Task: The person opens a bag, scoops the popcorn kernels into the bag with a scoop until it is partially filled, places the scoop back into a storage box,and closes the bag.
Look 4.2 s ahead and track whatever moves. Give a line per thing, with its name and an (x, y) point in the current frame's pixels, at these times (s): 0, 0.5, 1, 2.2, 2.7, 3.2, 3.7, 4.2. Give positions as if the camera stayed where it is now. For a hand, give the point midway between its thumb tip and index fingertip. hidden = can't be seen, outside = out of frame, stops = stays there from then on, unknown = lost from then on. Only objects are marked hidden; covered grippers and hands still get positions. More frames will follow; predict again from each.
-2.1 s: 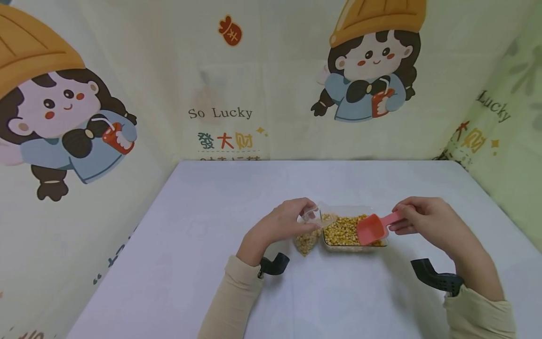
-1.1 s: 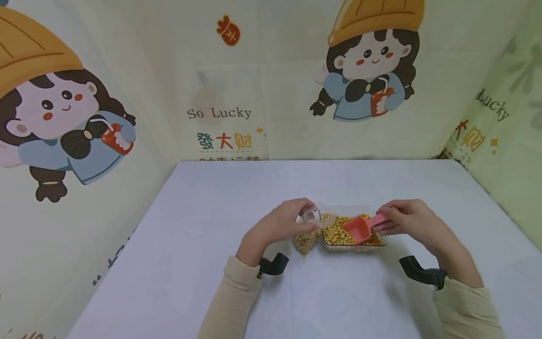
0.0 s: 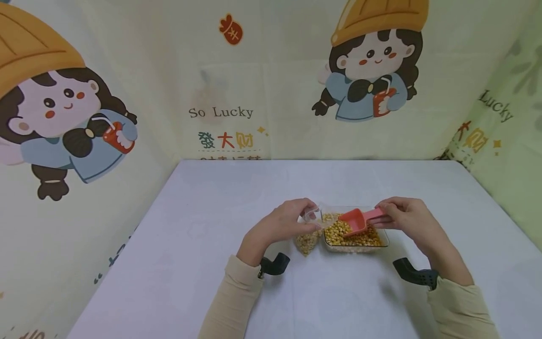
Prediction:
pink plastic scoop: (359, 220) (359, 221) (358, 222) (359, 224) (362, 223) (367, 221) (372, 210) (363, 205)
right hand: (381, 207) (379, 209) (378, 210) (379, 211) (386, 209) (392, 209) (402, 202) (395, 197)

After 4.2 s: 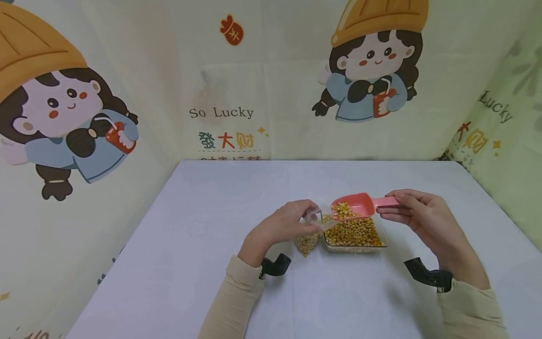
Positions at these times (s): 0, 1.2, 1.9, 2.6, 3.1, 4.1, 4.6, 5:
pink plastic scoop: (362, 205) (350, 207) (357, 205) (376, 212) (374, 222) (362, 222) stops
right hand: (394, 197) (380, 196) (389, 195) (402, 199) (393, 207) (383, 207) stops

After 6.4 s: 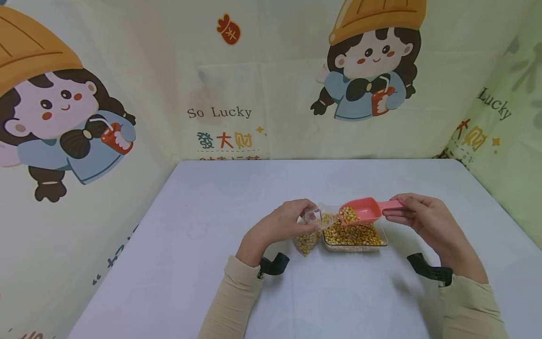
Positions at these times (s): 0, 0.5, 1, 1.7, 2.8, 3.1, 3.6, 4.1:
pink plastic scoop: (368, 210) (366, 202) (354, 204) (350, 207) (366, 209) (364, 224) (367, 227) (367, 227)
left hand: (319, 222) (320, 222) (320, 222) (319, 223) (315, 221) (314, 219) (316, 219) (314, 209)
right hand: (397, 200) (397, 193) (385, 195) (379, 197) (394, 198) (386, 208) (390, 216) (364, 212)

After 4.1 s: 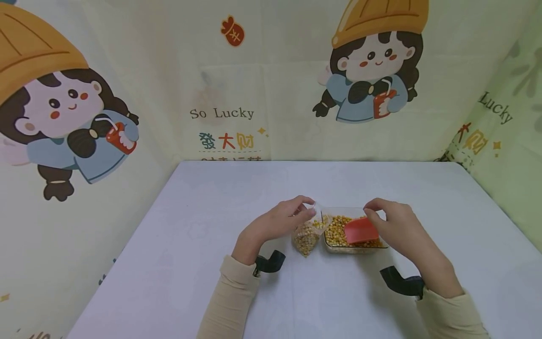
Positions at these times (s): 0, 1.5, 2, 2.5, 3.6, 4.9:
clear plastic bag of popcorn kernels: (307, 234) (303, 232) (301, 222) (305, 222) stops
left hand: (316, 210) (302, 207) (285, 205) (293, 212) (293, 209) (302, 211)
right hand: (366, 213) (326, 237) (323, 213) stops

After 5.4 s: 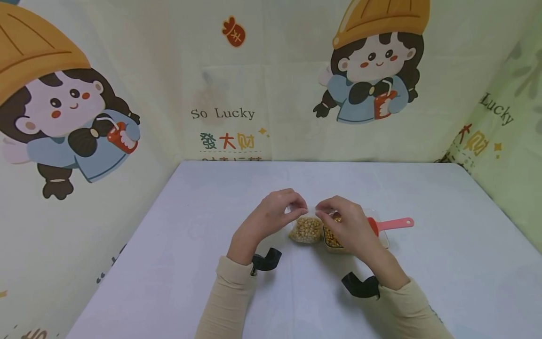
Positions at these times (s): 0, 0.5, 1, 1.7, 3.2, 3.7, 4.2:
left hand: (306, 213) (307, 214) (310, 216) (299, 213) (298, 207) stops
right hand: (318, 214) (316, 214) (314, 216) (322, 214) (327, 209) stops

